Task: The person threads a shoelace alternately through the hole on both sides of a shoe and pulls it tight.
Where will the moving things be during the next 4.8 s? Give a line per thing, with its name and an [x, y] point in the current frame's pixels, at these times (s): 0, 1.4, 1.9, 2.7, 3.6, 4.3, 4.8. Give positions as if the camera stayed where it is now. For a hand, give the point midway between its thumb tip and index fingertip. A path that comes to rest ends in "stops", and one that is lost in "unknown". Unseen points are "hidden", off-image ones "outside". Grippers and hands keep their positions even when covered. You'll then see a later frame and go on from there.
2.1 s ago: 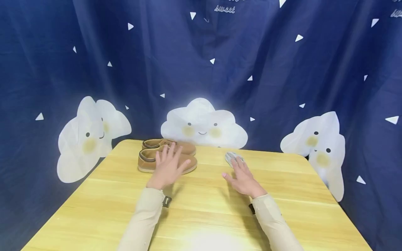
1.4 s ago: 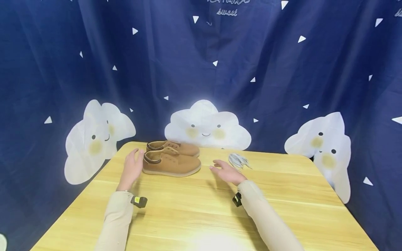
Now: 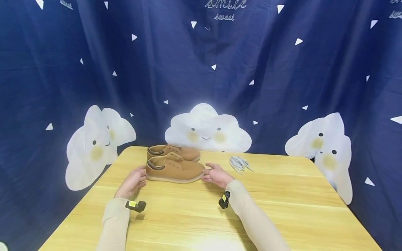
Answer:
tan leather shoe: [176, 170] [204, 191] [214, 195] stops
light gray shoelace: [239, 164] [239, 164] [239, 164] [238, 163] [243, 159] [245, 141] [246, 126]
left hand: [144, 171] [175, 194] [182, 198] stops
right hand: [204, 170] [230, 195] [241, 199] [245, 167] [245, 146] [252, 116] [253, 108]

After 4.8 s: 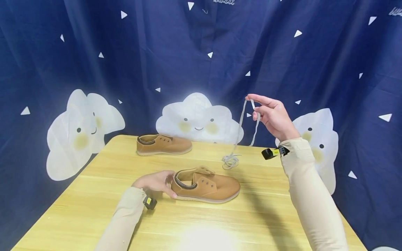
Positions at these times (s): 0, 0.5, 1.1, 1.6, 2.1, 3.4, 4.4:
light gray shoelace: [244, 120] [236, 125] [218, 178] [219, 179] [222, 178] [223, 200] [228, 204]
left hand: [176, 189] [174, 177] [216, 168] [210, 182] [195, 183] [201, 190] [204, 193]
right hand: [251, 101] [251, 100] [219, 161] [228, 178] [242, 179] [215, 193] [214, 201]

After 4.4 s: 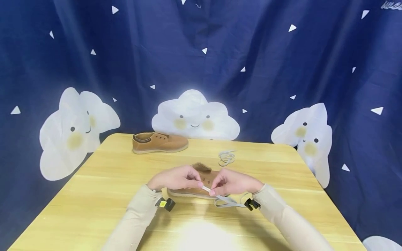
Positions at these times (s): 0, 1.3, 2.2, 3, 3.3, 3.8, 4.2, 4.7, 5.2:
left hand: [201, 189] [205, 172] [209, 174] [211, 174] [211, 173] [213, 166] [206, 164] stops
right hand: [211, 197] [211, 194] [207, 192] [206, 189] [207, 190] [210, 174] [209, 172] [212, 177] [208, 176]

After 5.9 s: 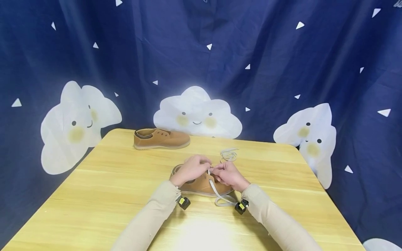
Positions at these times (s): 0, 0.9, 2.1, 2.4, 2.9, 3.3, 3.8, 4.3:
light gray shoelace: [219, 196] [218, 195] [214, 188] [213, 183] [211, 179] stops
left hand: [210, 164] [204, 162] [201, 172] stops
right hand: [210, 174] [211, 157] [215, 144] [219, 140] [225, 136] [227, 136] [228, 135] [233, 134]

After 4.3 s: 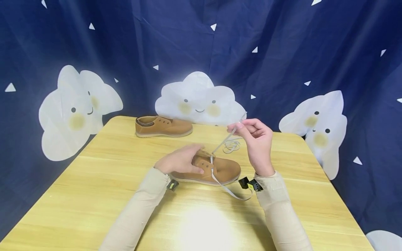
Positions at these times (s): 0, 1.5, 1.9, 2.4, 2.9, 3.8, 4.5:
light gray shoelace: [212, 171] [216, 178] [216, 179] [216, 179] [218, 181] [215, 176] [215, 173]
left hand: [203, 159] [202, 168] [201, 169] [200, 169] [206, 168] [207, 164] [208, 151]
right hand: [237, 125] [215, 156] [215, 166] [215, 169] [210, 173] [211, 164] [229, 174]

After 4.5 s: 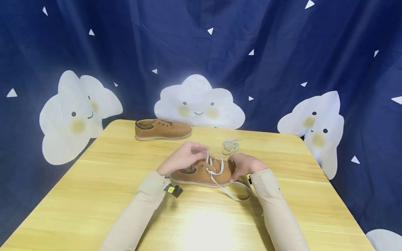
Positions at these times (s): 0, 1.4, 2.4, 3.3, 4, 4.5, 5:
light gray shoelace: [214, 174] [210, 167] [213, 175] [217, 164] [216, 157] [217, 158] [216, 162]
left hand: [207, 152] [191, 128] [190, 141] [217, 158] [218, 154] [218, 153] [206, 146]
right hand: [228, 175] [228, 173] [219, 182] [223, 155] [217, 144] [214, 149] [214, 144]

